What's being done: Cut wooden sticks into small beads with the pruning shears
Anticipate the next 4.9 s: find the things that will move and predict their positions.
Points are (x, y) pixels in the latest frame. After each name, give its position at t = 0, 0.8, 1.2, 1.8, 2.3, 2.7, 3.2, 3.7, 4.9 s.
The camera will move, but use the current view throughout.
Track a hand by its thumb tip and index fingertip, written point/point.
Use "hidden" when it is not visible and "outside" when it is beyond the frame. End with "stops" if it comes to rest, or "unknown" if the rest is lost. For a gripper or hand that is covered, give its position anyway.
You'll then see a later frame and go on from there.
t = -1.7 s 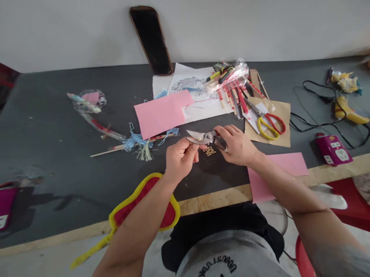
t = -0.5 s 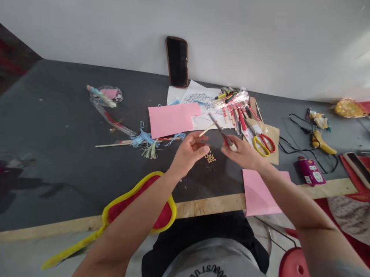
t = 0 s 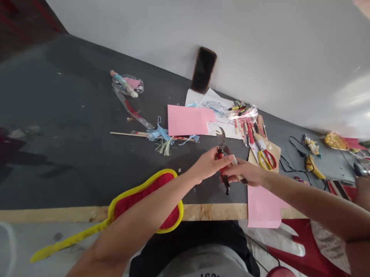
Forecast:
pruning shears with red and white handles: (223, 150) (219, 147) (241, 131) (244, 141) (256, 145) (227, 151) (224, 152) stops
short wooden stick: hidden hidden hidden hidden (250, 142) (220, 151) (215, 150) (217, 149) (219, 151)
left hand: (234, 156)/(227, 155) (234, 159)/(223, 144) (236, 160)/(230, 145) (228, 166)/(228, 145) (227, 157)/(221, 130) (221, 154)/(220, 141) (219, 151)/(218, 153) stops
right hand: (223, 174)/(223, 167) (216, 171)/(219, 162) (235, 158)/(234, 152) (245, 165)/(246, 161) (247, 162)/(246, 155) (237, 165)/(231, 153) (235, 164)/(227, 155) (234, 168)/(225, 157) (235, 163)/(228, 157)

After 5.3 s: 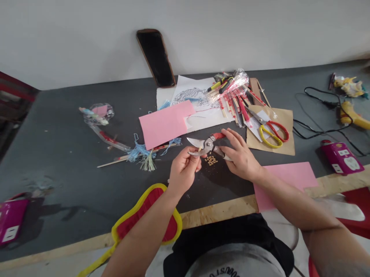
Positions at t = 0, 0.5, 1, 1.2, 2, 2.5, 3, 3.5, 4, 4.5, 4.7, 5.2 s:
pruning shears with red and white handles: (209, 144) (208, 145) (212, 149) (213, 148) (211, 147) (212, 149) (211, 152) (228, 131) (224, 137) stops
short wooden stick: (198, 152) (197, 153) (201, 157) (200, 157) (199, 155) (200, 156) (197, 159) (180, 140) (189, 144) (182, 141) (183, 141) (188, 142)
left hand: (199, 152)/(202, 156) (199, 152)/(202, 157) (203, 156)/(206, 163) (202, 156)/(208, 164) (200, 153)/(203, 159) (200, 155)/(205, 162) (198, 157)/(203, 161) (183, 139)/(184, 141) (190, 142)/(192, 145) (187, 140)/(188, 143) (187, 140)/(189, 143) (191, 142)/(191, 144)
right hand: (226, 154)/(216, 151) (225, 155)/(217, 151) (226, 153)/(219, 135) (228, 152)/(219, 137) (225, 154)/(218, 146) (228, 154)/(217, 139) (227, 161)/(214, 147) (229, 142)/(229, 128) (232, 120)/(224, 118) (221, 102)/(219, 104) (214, 119)/(212, 121) (215, 151)/(212, 154)

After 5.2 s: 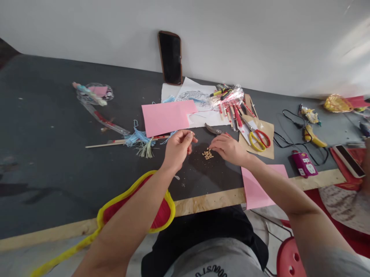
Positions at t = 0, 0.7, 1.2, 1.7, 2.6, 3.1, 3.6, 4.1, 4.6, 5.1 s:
short wooden stick: (191, 134) (197, 137) (198, 139) (199, 138) (208, 149) (210, 152) (204, 144) (204, 143) (205, 145) (210, 149)
left hand: (195, 133)/(193, 136) (201, 139)/(200, 138) (203, 140)/(201, 140) (203, 140)/(201, 140) (214, 150)/(209, 151) (214, 154)/(210, 156) (207, 144)/(204, 147) (207, 144)/(205, 147) (209, 145)/(205, 147) (215, 152)/(212, 158)
right hand: (213, 146)/(209, 150) (215, 151)/(213, 154) (213, 154)/(210, 156) (217, 145)/(210, 146) (215, 147)/(212, 150) (215, 150)/(212, 151) (215, 148)/(210, 151) (210, 151)/(211, 153) (212, 149)/(212, 152) (213, 148)/(213, 152)

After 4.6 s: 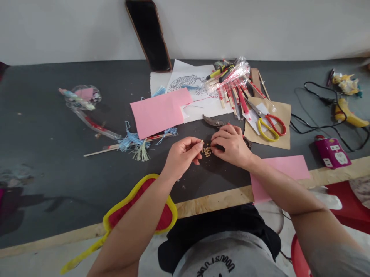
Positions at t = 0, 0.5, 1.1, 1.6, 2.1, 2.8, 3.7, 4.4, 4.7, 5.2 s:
short wooden stick: (202, 142) (208, 148) (201, 142) (200, 142) (199, 141) (204, 143) (205, 146) stops
left hand: (206, 143)/(204, 144) (213, 151)/(211, 157) (206, 143)/(204, 145) (205, 142)/(203, 144) (204, 142)/(203, 143) (207, 145)/(207, 148) (208, 147)/(206, 151) (209, 148)/(207, 156) (208, 148)/(205, 156) (208, 149)/(208, 151)
right hand: (213, 144)/(213, 148) (212, 145)/(212, 150) (231, 148)/(228, 151) (246, 166)/(245, 166) (230, 160)/(230, 164) (206, 142)/(206, 144) (207, 149)/(204, 145) (209, 147)/(204, 147) stops

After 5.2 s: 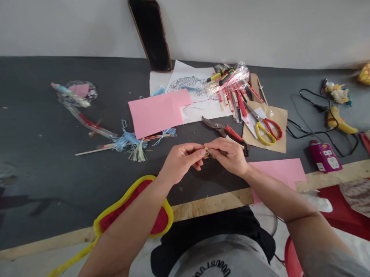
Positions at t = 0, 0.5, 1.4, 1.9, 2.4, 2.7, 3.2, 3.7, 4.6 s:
pruning shears with red and white handles: (224, 129) (224, 129) (224, 129) (224, 134) (226, 128) (232, 120) (210, 135) (208, 135) (210, 139)
short wooden stick: (206, 149) (205, 150) (202, 145) (200, 143) (193, 138) (189, 136) (188, 136) (189, 140) (191, 142)
left hand: (208, 151)/(207, 153) (206, 151)/(206, 155) (204, 146)/(203, 148) (203, 145)/(203, 147) (195, 140)/(197, 138) (190, 137)/(191, 133) (190, 136)/(190, 135) (192, 137)/(193, 135) (195, 140)/(196, 140)
right hand: (209, 150)/(202, 148) (208, 150)/(203, 149) (210, 141)/(206, 135) (228, 133)/(226, 132) (231, 136)/(231, 139) (225, 139)/(228, 137) (230, 145)/(218, 141) (227, 144)/(216, 139) (225, 145)/(220, 134)

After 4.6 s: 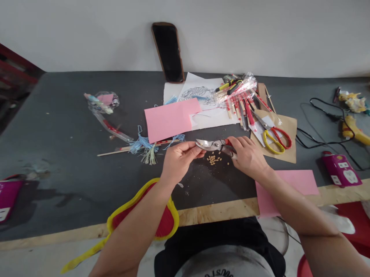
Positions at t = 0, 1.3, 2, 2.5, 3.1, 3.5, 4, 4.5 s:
left hand: (203, 146)/(204, 146) (201, 149)/(202, 154) (203, 151)/(204, 158) (201, 148)/(203, 153) (201, 145)/(200, 144) (200, 147)/(202, 150) (200, 148)/(201, 153) (203, 147)/(201, 146)
right hand: (232, 152)/(227, 140) (229, 149)/(226, 144) (233, 152)/(223, 135) (231, 151)/(225, 141) (230, 150)/(226, 148) (228, 154)/(224, 136) (232, 155)/(223, 142) (228, 150)/(227, 144)

